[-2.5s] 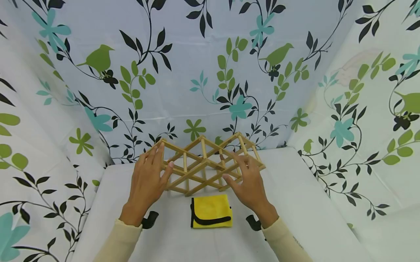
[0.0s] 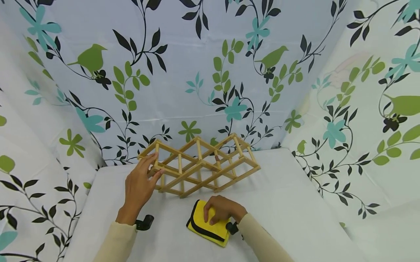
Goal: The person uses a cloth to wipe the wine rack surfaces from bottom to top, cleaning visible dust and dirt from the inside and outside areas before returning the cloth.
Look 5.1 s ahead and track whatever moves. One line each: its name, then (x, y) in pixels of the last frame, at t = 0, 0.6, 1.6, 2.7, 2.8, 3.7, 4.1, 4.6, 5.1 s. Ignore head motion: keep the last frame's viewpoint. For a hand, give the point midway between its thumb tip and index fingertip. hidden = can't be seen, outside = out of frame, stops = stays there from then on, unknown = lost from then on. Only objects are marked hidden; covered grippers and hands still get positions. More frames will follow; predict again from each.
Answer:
yellow cloth with black trim: (208, 222) (214, 212) (265, 172) (243, 173) (240, 174) (216, 177) (214, 176) (224, 185) (199, 185)
left hand: (158, 162) (159, 162) (158, 163) (158, 163) (158, 163) (159, 164) (159, 164) (154, 158) (158, 152)
right hand: (206, 222) (210, 213) (257, 166) (233, 171) (231, 171) (210, 176) (208, 175) (216, 180) (192, 180)

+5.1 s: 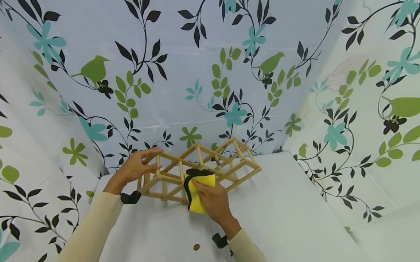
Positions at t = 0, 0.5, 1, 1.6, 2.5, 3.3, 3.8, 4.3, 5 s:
yellow cloth with black trim: (199, 190) (200, 188) (172, 190) (180, 192) (159, 194) (158, 208) (179, 203) (181, 203) (201, 207)
right hand: (193, 185) (193, 184) (166, 188) (173, 188) (151, 194) (153, 205) (172, 200) (172, 200) (194, 198)

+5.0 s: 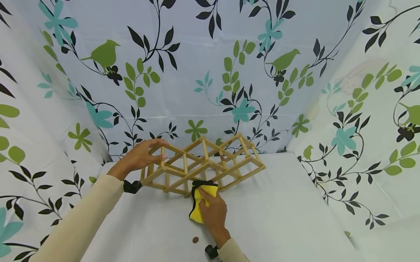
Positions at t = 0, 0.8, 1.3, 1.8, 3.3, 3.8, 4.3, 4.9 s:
yellow cloth with black trim: (203, 201) (221, 190) (232, 190) (243, 191) hidden (223, 197) (219, 202) (206, 197)
right hand: (197, 192) (216, 184) unknown

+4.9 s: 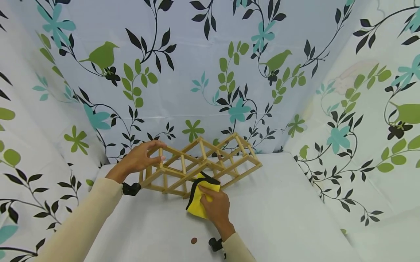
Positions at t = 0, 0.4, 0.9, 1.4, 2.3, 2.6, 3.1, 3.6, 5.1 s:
yellow cloth with black trim: (203, 196) (213, 191) (205, 196) (190, 207) (191, 204) (207, 204) (226, 193) (263, 170) (260, 160)
wooden lattice wine rack: (202, 166) (201, 166) (201, 166) (202, 166) (201, 165) (201, 166) (201, 166) (198, 168) (193, 171)
left hand: (163, 152) (163, 152) (163, 152) (163, 152) (163, 152) (161, 157) (161, 165) (155, 165) (148, 167)
right hand: (197, 188) (208, 187) (198, 193) (186, 200) (186, 198) (197, 197) (218, 188) (253, 165) (251, 154)

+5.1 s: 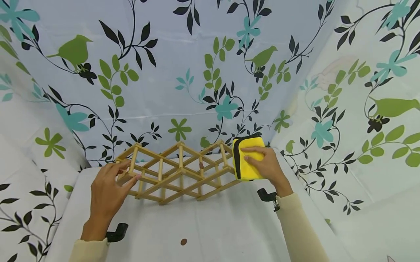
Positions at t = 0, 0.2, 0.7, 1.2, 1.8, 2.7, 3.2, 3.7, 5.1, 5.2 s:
yellow cloth with black trim: (249, 157) (243, 148) (238, 148) (239, 139) (230, 148) (242, 156) (246, 159) (213, 141) (205, 143) (205, 154)
left hand: (132, 171) (134, 170) (133, 169) (133, 169) (133, 169) (134, 169) (135, 170) (142, 170) stops
right hand: (239, 152) (234, 145) (229, 145) (227, 138) (221, 148) (234, 153) (236, 154) (204, 137) (198, 144) (198, 151)

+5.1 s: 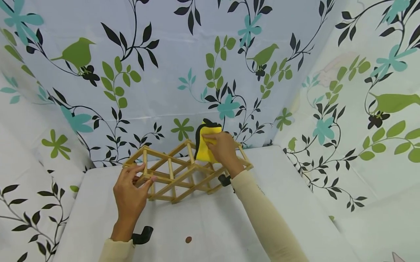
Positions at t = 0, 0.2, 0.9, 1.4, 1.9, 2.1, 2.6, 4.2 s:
yellow cloth with black trim: (208, 142) (208, 153) (221, 129) (225, 124) (218, 140) (221, 128) (223, 128) (212, 150)
right hand: (201, 143) (201, 150) (214, 128) (217, 122) (213, 135) (216, 127) (216, 128) (205, 148)

